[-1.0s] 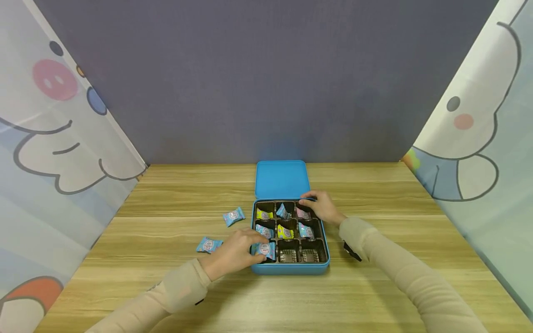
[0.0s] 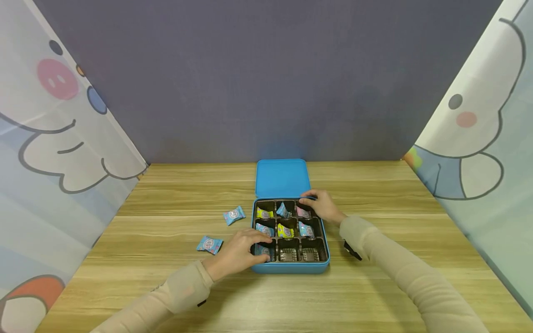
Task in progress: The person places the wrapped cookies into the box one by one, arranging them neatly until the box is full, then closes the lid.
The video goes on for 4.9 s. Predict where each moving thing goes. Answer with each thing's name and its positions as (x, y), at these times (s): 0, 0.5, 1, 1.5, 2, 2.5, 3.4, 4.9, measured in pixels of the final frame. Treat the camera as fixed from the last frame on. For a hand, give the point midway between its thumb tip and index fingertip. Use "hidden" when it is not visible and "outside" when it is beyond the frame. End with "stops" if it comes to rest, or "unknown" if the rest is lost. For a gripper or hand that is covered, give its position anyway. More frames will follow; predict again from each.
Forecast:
left hand: (270, 254) (267, 249) (256, 238) (236, 224) (233, 217) stops

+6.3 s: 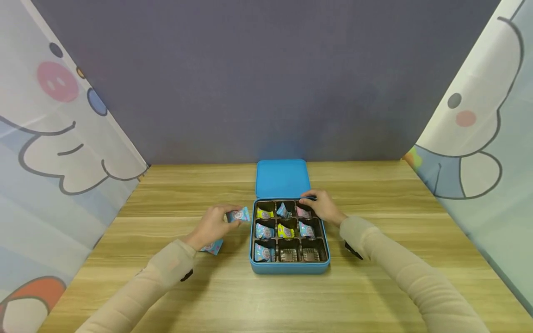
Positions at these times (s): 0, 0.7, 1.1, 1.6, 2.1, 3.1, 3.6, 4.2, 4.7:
light blue wrapped cookie: (240, 216) (246, 218) (252, 220) (260, 221) (263, 226) (271, 231) (276, 235) (283, 244) (286, 247)
left hand: (240, 219) (246, 221) (253, 224) (258, 227) (263, 231) (271, 234) (277, 240) (286, 249) (289, 252)

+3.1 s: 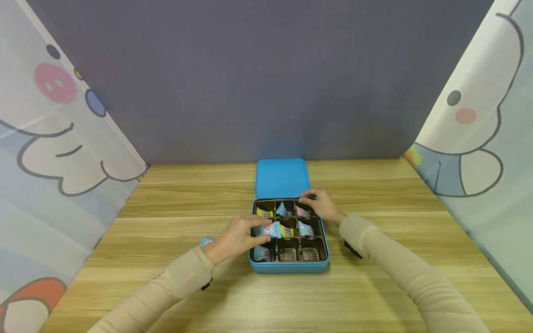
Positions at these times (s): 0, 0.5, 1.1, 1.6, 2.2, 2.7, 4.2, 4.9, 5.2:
light blue wrapped cookie: (270, 230) (275, 235) (283, 243) (285, 247) (288, 249) stops
left hand: (270, 234) (276, 240) (285, 249) (289, 252) (293, 254) (294, 254) (269, 239) (238, 227) (226, 225)

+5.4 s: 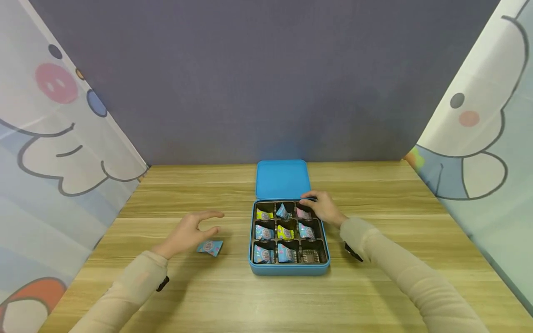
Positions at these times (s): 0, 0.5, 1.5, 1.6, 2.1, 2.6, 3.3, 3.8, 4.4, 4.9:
light blue wrapped cookie: (210, 247) (210, 247) (210, 247) (210, 247) (211, 249) (211, 247) (217, 240) (222, 235) (233, 232) (245, 235)
left hand: (218, 226) (212, 240) (208, 251) (208, 251) (209, 254) (210, 254) (214, 246) (220, 242) (232, 238) (245, 239)

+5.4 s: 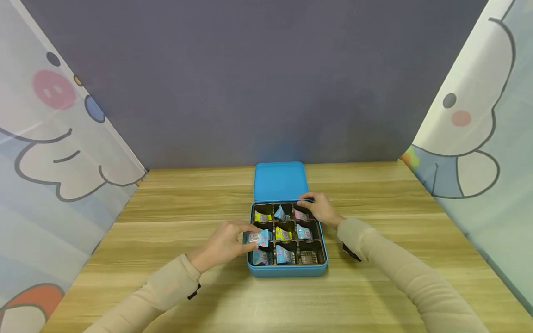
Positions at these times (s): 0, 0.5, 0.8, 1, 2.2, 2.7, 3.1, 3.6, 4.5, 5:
light blue wrapped cookie: (257, 238) (267, 240) (271, 245) (274, 244) (301, 244) (305, 247) (308, 251) stops
left hand: (257, 244) (268, 245) (272, 249) (275, 250) (303, 251) (309, 253) (312, 259) (313, 259) (316, 257) (318, 258)

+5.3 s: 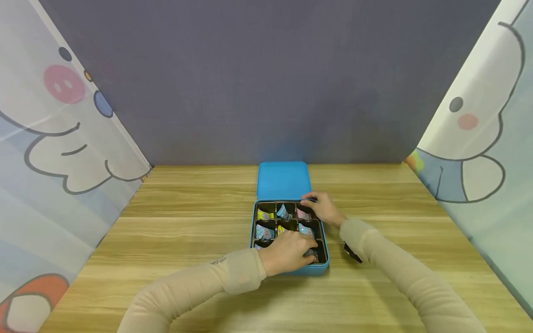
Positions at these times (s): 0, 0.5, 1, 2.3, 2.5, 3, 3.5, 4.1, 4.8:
blue square tin lid: (284, 180) (284, 180) (284, 180) (284, 180) (284, 180) (284, 180) (285, 179) (286, 179) (287, 167)
left hand: (319, 257) (312, 256) (282, 236) (247, 172) (251, 174) (253, 174) unknown
right hand: (301, 203) (301, 203) (306, 198) (321, 174) (318, 175) (314, 177) (311, 178) (312, 178) (315, 164)

